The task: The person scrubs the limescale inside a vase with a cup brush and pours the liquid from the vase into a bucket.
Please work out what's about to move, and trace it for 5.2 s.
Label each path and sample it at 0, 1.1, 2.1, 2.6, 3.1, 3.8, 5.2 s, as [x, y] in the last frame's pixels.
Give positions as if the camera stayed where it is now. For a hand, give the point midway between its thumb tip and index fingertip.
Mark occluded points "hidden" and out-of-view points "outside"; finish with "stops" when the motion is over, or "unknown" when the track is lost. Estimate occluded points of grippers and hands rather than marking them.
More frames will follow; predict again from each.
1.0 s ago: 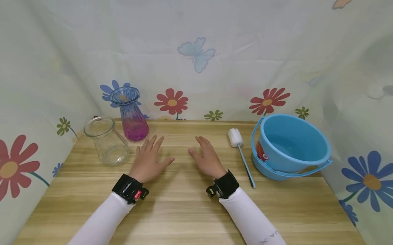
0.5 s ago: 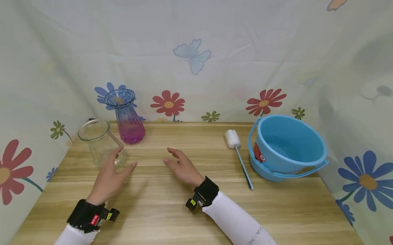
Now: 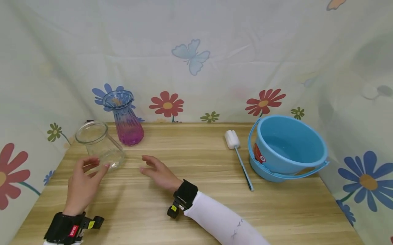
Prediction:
clear glass vase: [101, 146] [101, 146] [102, 146] [105, 145] [128, 145] [158, 150] [199, 166]
left hand: [108, 159] [104, 149] [109, 144] [114, 143] [136, 144] [165, 149] [204, 163]
right hand: [146, 161] [129, 159] [125, 159] [131, 157] [150, 159] [175, 166] [212, 183]

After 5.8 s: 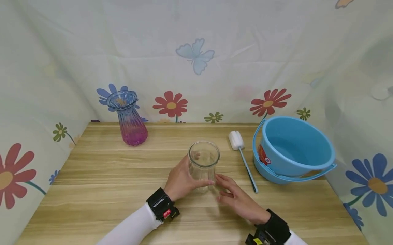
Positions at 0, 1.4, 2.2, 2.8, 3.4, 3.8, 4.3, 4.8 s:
cup brush with white sponge head and blue handle: [244, 159] [244, 159] [243, 159] [244, 156] [242, 157] [241, 155] [239, 148] [238, 148]
right hand: [218, 183] [251, 173] [252, 172] [253, 167] [255, 167] [254, 160] [251, 147] [253, 145]

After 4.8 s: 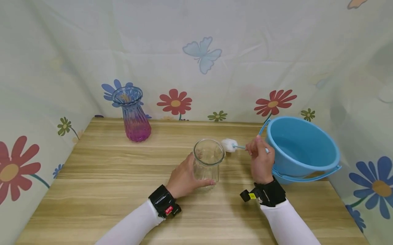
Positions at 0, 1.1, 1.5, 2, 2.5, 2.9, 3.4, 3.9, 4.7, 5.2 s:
cup brush with white sponge head and blue handle: [243, 148] [251, 146] [252, 146] [255, 140] [259, 133] [252, 139] [236, 145] [230, 147] [221, 150] [212, 154]
right hand: [258, 145] [274, 147] [278, 145] [289, 141] [309, 138] [308, 142] [276, 138] [264, 137] [243, 139] [222, 139]

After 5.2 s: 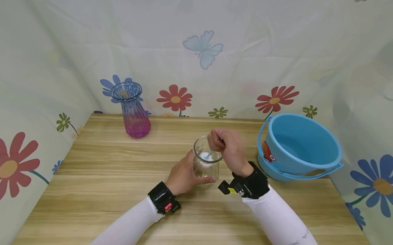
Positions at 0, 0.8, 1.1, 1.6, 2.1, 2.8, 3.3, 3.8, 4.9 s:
right hand: [223, 137] [215, 135] [214, 134] [215, 133] [217, 133] stops

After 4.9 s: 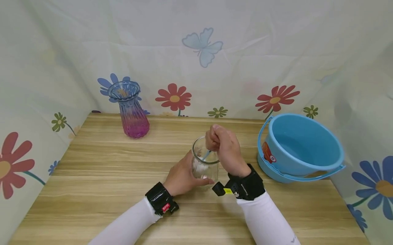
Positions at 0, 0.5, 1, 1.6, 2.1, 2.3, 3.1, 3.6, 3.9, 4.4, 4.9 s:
cup brush with white sponge head and blue handle: [208, 152] [210, 155] [211, 157] [208, 158] [207, 158] [208, 156] [213, 152] [218, 149] [211, 151] [207, 159] [206, 158]
right hand: [219, 134] [218, 134] [218, 134] [208, 137] [208, 136] [212, 134] [226, 132] [240, 129] [223, 133] [208, 140] [208, 139]

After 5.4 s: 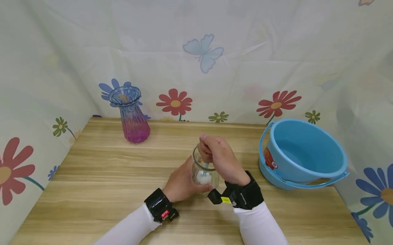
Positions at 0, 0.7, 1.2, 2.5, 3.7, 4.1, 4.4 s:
cup brush with white sponge head and blue handle: [207, 165] [207, 160] [213, 157] [209, 163] [213, 157] [211, 161] [212, 163]
right hand: [209, 145] [214, 139] [219, 136] [207, 143] [215, 139] [212, 142] [210, 145]

